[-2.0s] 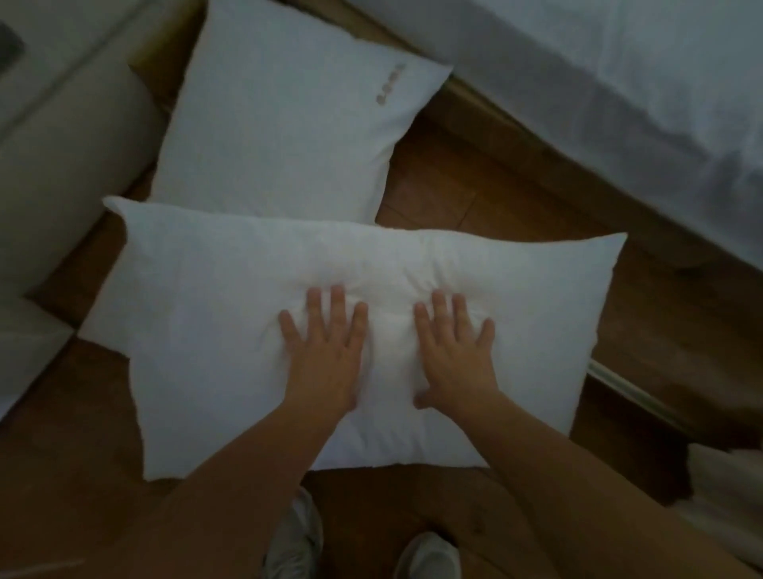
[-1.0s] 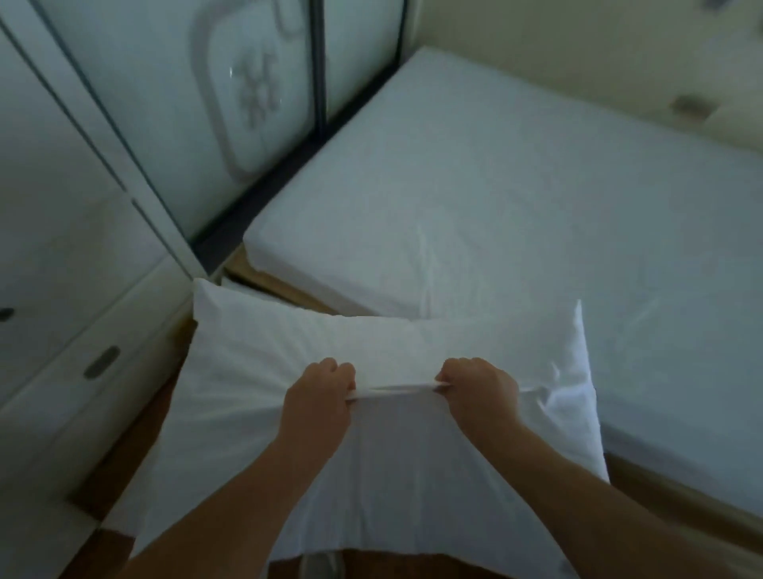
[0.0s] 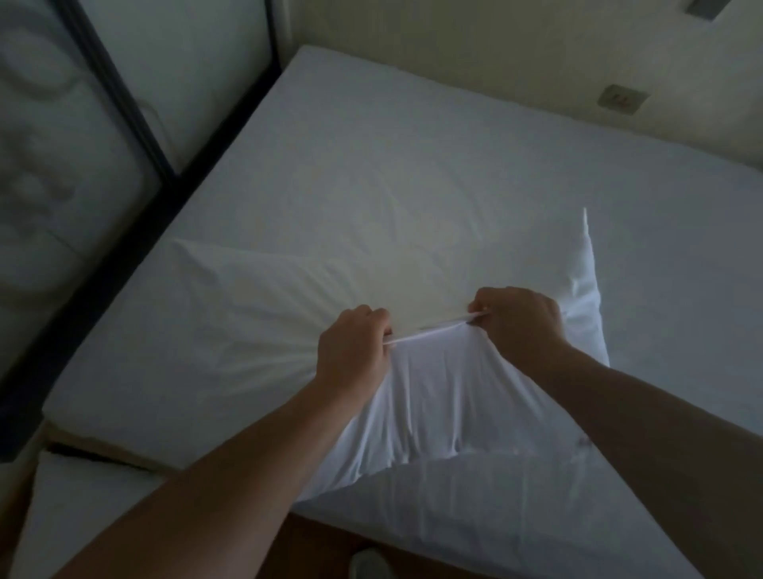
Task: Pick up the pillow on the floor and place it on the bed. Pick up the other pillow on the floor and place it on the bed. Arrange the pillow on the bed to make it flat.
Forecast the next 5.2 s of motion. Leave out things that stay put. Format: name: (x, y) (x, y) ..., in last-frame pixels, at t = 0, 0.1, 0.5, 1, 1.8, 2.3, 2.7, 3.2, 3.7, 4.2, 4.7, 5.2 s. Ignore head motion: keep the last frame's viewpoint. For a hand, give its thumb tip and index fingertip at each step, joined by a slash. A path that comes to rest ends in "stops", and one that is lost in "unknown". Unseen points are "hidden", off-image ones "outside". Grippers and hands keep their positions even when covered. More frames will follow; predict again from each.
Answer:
white pillow with gold lettering: (403, 352) (415, 338) (415, 309) (415, 309) (415, 309) (415, 309) (415, 309) (415, 309) (415, 309) (415, 309) hidden hidden
white pillow with gold lettering: (78, 513) (78, 513) (78, 513) (78, 513) outside outside outside (177, 269) (211, 235) (264, 247) (250, 137) (291, 142)
left hand: (384, 339)/(383, 334) (403, 314)/(403, 312) (356, 351)/(338, 310) (92, 545)/(65, 518) outside outside outside (124, 285)/(116, 298) (172, 224)/(176, 234) (218, 228)/(221, 239) (233, 66)/(242, 81) (303, 167)/(278, 149)
right hand: (475, 314)/(473, 311) (484, 288)/(486, 288) (431, 324)/(432, 307) (193, 475)/(190, 439) (134, 568)/(101, 564) outside outside (252, 173)/(240, 163) (281, 141)/(279, 142) (283, 212)/(293, 196) (303, 89)/(312, 84) (298, 158)/(318, 148)

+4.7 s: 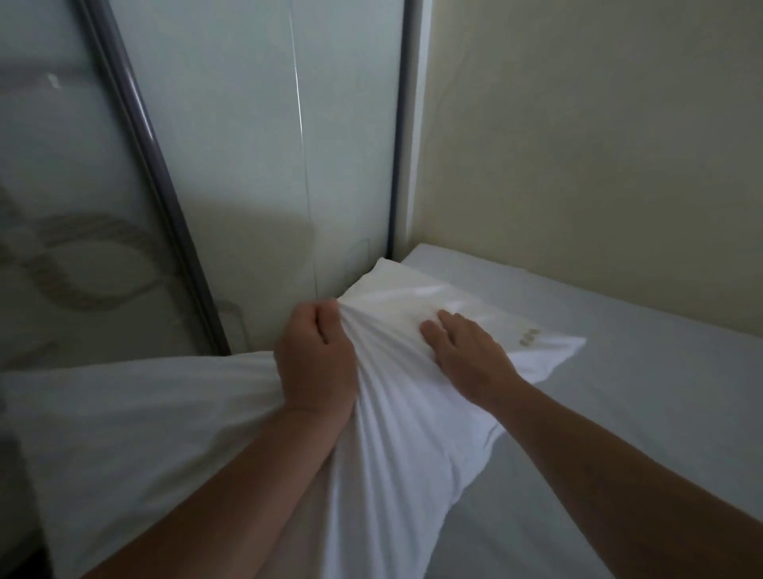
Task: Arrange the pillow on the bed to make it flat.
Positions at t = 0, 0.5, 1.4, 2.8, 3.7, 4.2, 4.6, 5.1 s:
white pillow with gold lettering: (316, 424) (393, 386) (393, 373) (416, 322) (425, 314) (424, 328) stops
left hand: (321, 300)/(332, 320) (400, 410)/(369, 372) (406, 414)/(369, 389) (420, 320)/(403, 305) (450, 305)/(418, 281) (448, 327)/(419, 306) (383, 332)/(340, 324) (441, 327)/(406, 306)
right hand: (427, 324)/(438, 310) (395, 388)/(424, 369) (393, 325)/(426, 354) (439, 262)/(453, 292) (421, 284)/(416, 270) (443, 266)/(448, 253) (473, 261)/(491, 257) (466, 269)/(477, 259)

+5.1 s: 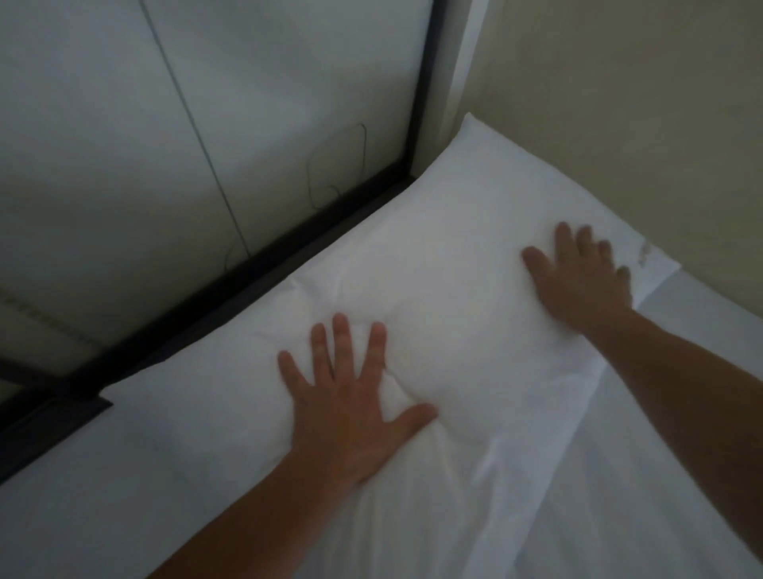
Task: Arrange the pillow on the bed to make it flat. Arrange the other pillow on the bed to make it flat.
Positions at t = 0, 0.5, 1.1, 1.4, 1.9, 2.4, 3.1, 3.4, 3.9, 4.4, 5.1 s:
white pillow with gold lettering: (417, 352) (411, 351) (426, 359) (402, 391) stops
left hand: (430, 402)/(374, 321) outside/(414, 455) (199, 352)/(160, 307) (100, 435)/(88, 349) outside unknown
right hand: (533, 249)/(565, 225) (550, 306)/(591, 281) (400, 343)/(433, 294) (64, 557)/(95, 456) outside unknown

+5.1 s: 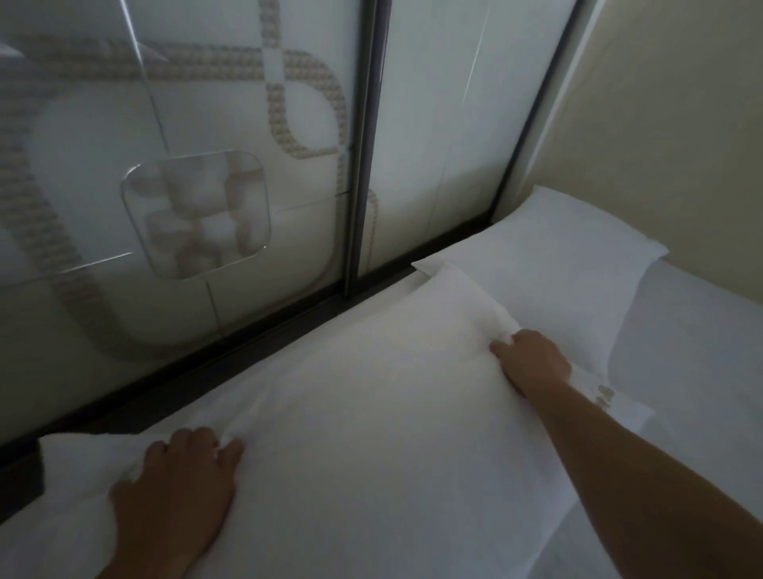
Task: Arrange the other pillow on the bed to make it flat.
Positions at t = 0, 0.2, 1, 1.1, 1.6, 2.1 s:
white pillow with gold lettering: (358, 442) (353, 432) (326, 438) (326, 436) (316, 455) (329, 467)
left hand: (237, 431)/(219, 443) (189, 413)/(182, 445) (320, 489)/(281, 407) (321, 494)/(285, 409) (299, 499)/(263, 410) (213, 505)/(154, 436)
right hand: (494, 342)/(514, 344) (519, 312)/(518, 319) (441, 311)/(468, 299) (463, 322)/(489, 324) (513, 325)/(520, 325) (350, 370)/(360, 323)

